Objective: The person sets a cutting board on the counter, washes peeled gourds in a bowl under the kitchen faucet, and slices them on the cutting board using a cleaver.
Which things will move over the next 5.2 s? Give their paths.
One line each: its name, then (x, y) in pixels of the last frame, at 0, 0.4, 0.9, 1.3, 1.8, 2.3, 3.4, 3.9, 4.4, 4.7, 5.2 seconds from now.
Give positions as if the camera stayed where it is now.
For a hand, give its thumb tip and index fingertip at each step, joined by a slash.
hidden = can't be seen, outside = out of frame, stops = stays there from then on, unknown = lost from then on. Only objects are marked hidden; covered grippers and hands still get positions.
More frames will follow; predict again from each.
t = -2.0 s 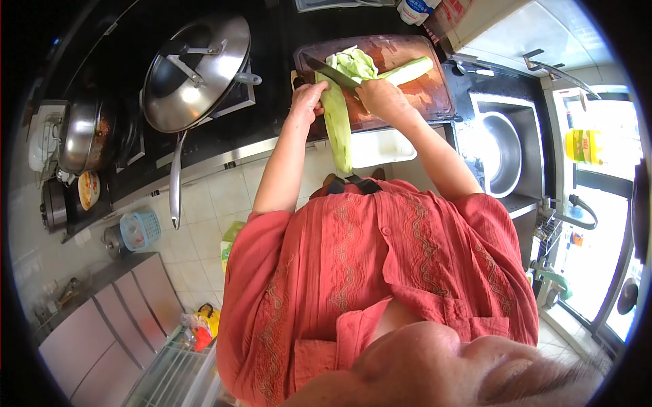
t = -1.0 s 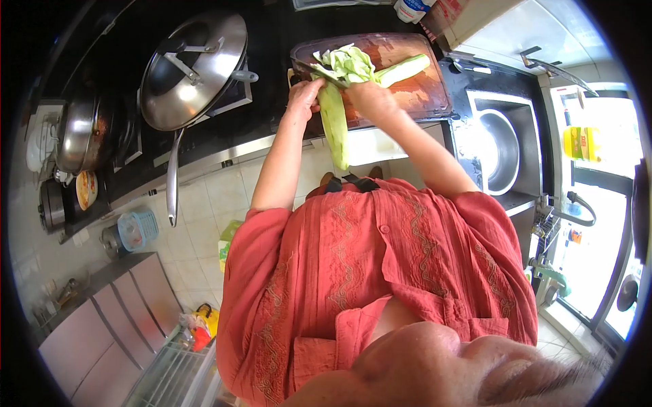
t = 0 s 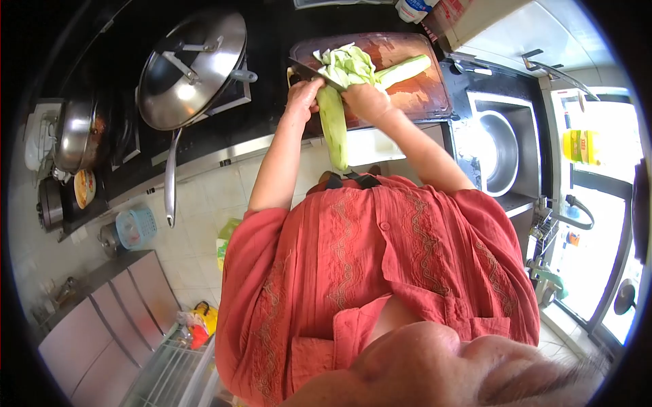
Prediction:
steel cleaver: (321, 77) (347, 69) (338, 77) (353, 77) (342, 76) (327, 72) (324, 75) (324, 71) (335, 76) (325, 83) (332, 84)
long peeled green gourd: (333, 125) (338, 122) (340, 124) (330, 106) (325, 114) (327, 117) (328, 121) stops
left hand: (323, 82)/(320, 87) (333, 77)/(326, 81) (350, 111)/(318, 81) (338, 89)/(318, 64) (324, 97)/(305, 84) (322, 79)/(315, 86) (323, 81)/(318, 86) (321, 80)/(317, 85) (326, 94)/(316, 99) stops
right hand: (348, 96)/(356, 100) (361, 87)/(369, 94) (359, 100)/(366, 105) (372, 94)/(376, 99) (366, 99)/(372, 103) (356, 97)/(361, 98) (360, 101)/(361, 101) (355, 96)/(365, 98) (362, 100)/(370, 104) (366, 107)/(366, 107) (368, 107)/(371, 111)

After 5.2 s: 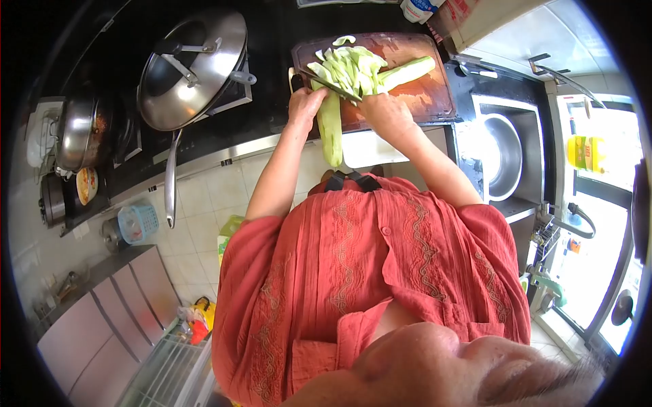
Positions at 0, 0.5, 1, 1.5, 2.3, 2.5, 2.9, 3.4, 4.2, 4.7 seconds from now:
steel cleaver: (333, 86) (334, 87) (350, 83) (343, 74) (329, 78) (332, 80) (337, 83) (347, 81) (333, 70) (336, 80)
long peeled green gourd: (330, 127) (331, 129) (336, 123) (333, 114) (334, 118) (334, 119) (334, 122) (332, 100) (323, 99) (324, 96)
left hand: (326, 92)/(320, 98) (325, 92)/(320, 98) (336, 93)/(321, 96) (333, 96)/(324, 100) (333, 89)/(331, 94) (333, 87)/(330, 93) (332, 88)/(329, 96) (338, 115)/(318, 83) (318, 91)/(313, 92) (319, 91)/(314, 92)
right hand: (369, 111)/(372, 114) (359, 107)/(370, 108) (372, 102)/(380, 107) (369, 99)/(378, 104) (358, 101)/(370, 105) (361, 103)/(368, 106) (362, 105)/(374, 109) (370, 101)/(377, 110) (356, 98)/(364, 102) (360, 99)/(369, 104)

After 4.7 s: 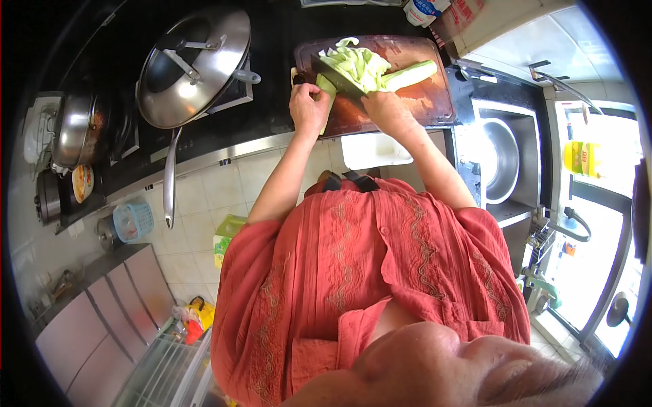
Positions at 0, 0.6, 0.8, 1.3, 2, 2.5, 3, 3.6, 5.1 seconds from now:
steel cleaver: (339, 81) (339, 84) (337, 88) (354, 89) (341, 79) (338, 87) (347, 90) stops
left hand: (322, 92)/(317, 93) (322, 91)/(317, 92) (323, 92)/(317, 92) (339, 97)/(326, 87) (328, 91)/(322, 92) (331, 90)/(325, 93) (327, 90)/(323, 92) (328, 92)/(323, 95) (336, 111)/(324, 102)
right hand: (363, 101)/(372, 106) (363, 108)/(371, 111) (360, 107)/(368, 111) (375, 109)/(379, 123) (364, 108)/(372, 114) (362, 110)/(370, 113) (372, 117)/(380, 123) (373, 115)/(381, 119) (371, 112)/(376, 120)

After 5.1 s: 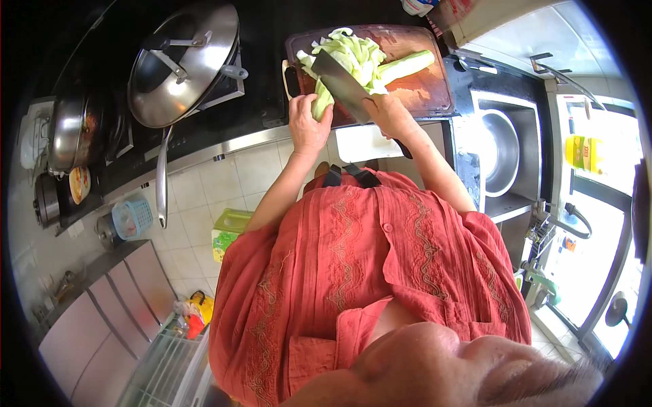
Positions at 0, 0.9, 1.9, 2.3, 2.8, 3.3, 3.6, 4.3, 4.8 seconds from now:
steel cleaver: (342, 84) (331, 86) (334, 87) (335, 88) (330, 91) (327, 93) (332, 90) (329, 90) (325, 89)
left hand: (329, 104)/(316, 95) (319, 97)/(309, 97) (325, 91)/(318, 93) (322, 90)/(317, 94) (321, 91)/(315, 95) (319, 93)/(314, 97) (318, 93)/(312, 98) (321, 101)/(316, 104) (319, 102)/(315, 107)
right hand: (365, 104)/(369, 112) (355, 111)/(364, 115) (360, 111)/(369, 116) (361, 111)/(370, 115) (355, 113)/(365, 116) (353, 110)/(361, 114) (360, 106)/(370, 110) (359, 111)/(368, 113) (352, 105)/(365, 111)

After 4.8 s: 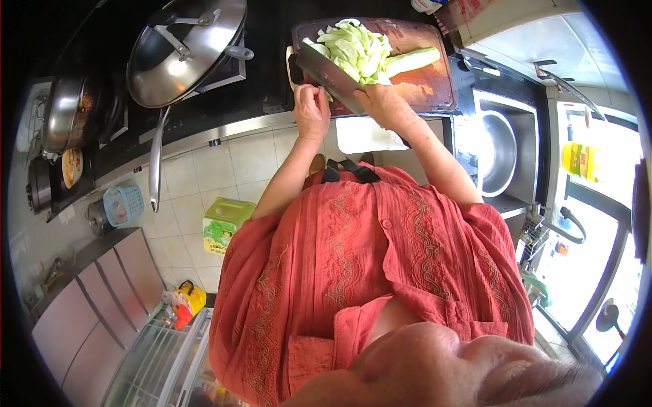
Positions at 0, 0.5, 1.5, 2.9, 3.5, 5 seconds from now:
steel cleaver: (330, 76) (325, 80) (459, 66) (430, 44) (424, 53) (426, 54)
shorter peeled green gourd: (413, 61) (413, 61) (422, 58) (416, 82) (414, 85) (413, 87)
left hand: (323, 89)/(318, 94) (326, 92)/(321, 95) (416, 66)/(414, 52) (421, 60)/(416, 60) stops
right hand: (357, 94)/(368, 101) (349, 98)/(358, 108) (461, 96)/(456, 106) (444, 84)/(445, 82) (441, 86)/(443, 85) (444, 80)/(446, 84)

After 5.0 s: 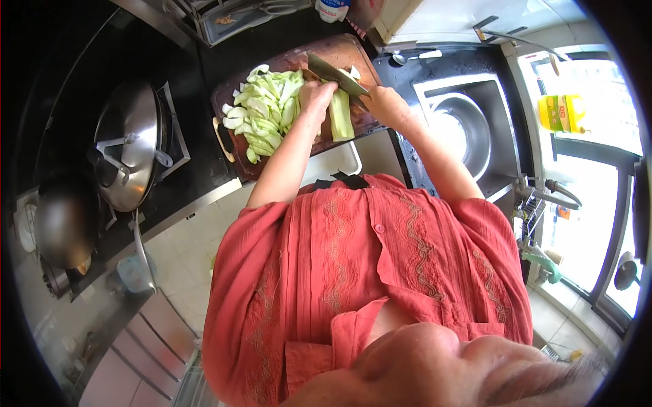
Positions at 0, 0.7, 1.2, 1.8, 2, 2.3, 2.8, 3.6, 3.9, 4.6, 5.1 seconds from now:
steel cleaver: (337, 75) (336, 83) (335, 84) (350, 73) (354, 66) (342, 84) (335, 81) (338, 84) (342, 84) (343, 86) (339, 96)
left hand: (335, 83)/(331, 84) (341, 99)/(336, 103) (336, 98)/(336, 103) (342, 95)/(328, 92) (339, 96)/(328, 93) (345, 94)/(339, 95) (337, 97)/(334, 98) (340, 96)/(332, 100) (340, 95)/(333, 95) (340, 99)/(333, 105) (342, 106)/(337, 112)
right hand: (364, 97)/(371, 98) (373, 111)/(378, 113) (367, 113)/(369, 115) (370, 95)/(375, 105) (375, 96)/(380, 101) (377, 121)/(380, 119) (359, 117)/(362, 114) (362, 115)/(368, 118) (362, 111)/(370, 114) (367, 109)/(374, 117) (371, 126)/(373, 121)

